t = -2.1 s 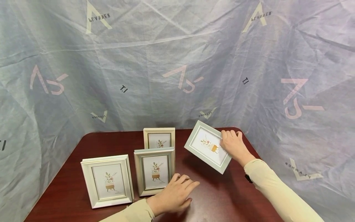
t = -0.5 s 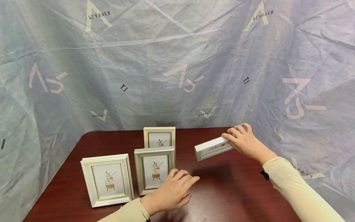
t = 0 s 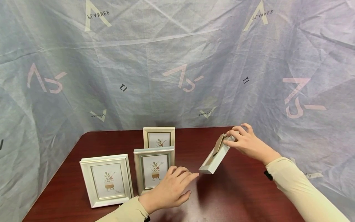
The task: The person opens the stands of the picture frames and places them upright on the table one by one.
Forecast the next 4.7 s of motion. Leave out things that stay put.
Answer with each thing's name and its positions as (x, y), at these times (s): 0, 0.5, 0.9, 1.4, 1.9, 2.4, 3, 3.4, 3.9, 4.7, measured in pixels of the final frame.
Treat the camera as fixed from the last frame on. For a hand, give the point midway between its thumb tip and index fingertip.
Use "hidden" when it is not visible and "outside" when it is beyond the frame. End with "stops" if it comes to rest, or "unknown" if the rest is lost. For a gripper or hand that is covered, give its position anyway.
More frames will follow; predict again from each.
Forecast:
pale blue-green picture frame: (216, 155) (216, 160) (215, 163) (213, 165) (211, 170) (210, 174) (212, 175) (212, 176) (211, 174) (209, 173)
left hand: (195, 183) (194, 179) (193, 174) (195, 163) (199, 157) (199, 159) (201, 163) (198, 162) (193, 159) (190, 158)
right hand: (229, 144) (231, 147) (230, 150) (228, 152) (226, 155) (223, 158) (224, 158) (225, 157) stops

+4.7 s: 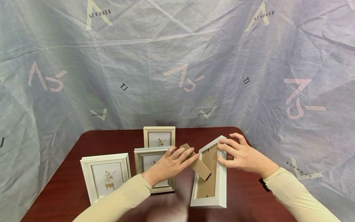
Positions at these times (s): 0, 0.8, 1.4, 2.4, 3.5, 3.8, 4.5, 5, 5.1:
pale blue-green picture frame: (210, 173) (210, 171) (203, 167) (207, 160) (214, 155) (213, 155) (211, 154) (207, 154) (206, 155)
left hand: (190, 158) (194, 161) (188, 155) (182, 149) (190, 152) (190, 150) (189, 145) (191, 141) (191, 140)
right hand: (225, 154) (227, 152) (223, 150) (226, 148) (228, 145) (228, 145) (228, 147) (225, 153) (224, 154)

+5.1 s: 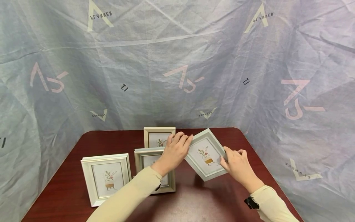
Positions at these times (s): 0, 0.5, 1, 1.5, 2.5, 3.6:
pale blue-green picture frame: (206, 155) (201, 160) (198, 164) stops
left hand: (191, 140) (191, 142) (194, 145) (197, 146) (200, 148) (190, 153)
right hand: (224, 154) (218, 160) (214, 168) (213, 170) (214, 170) (219, 165)

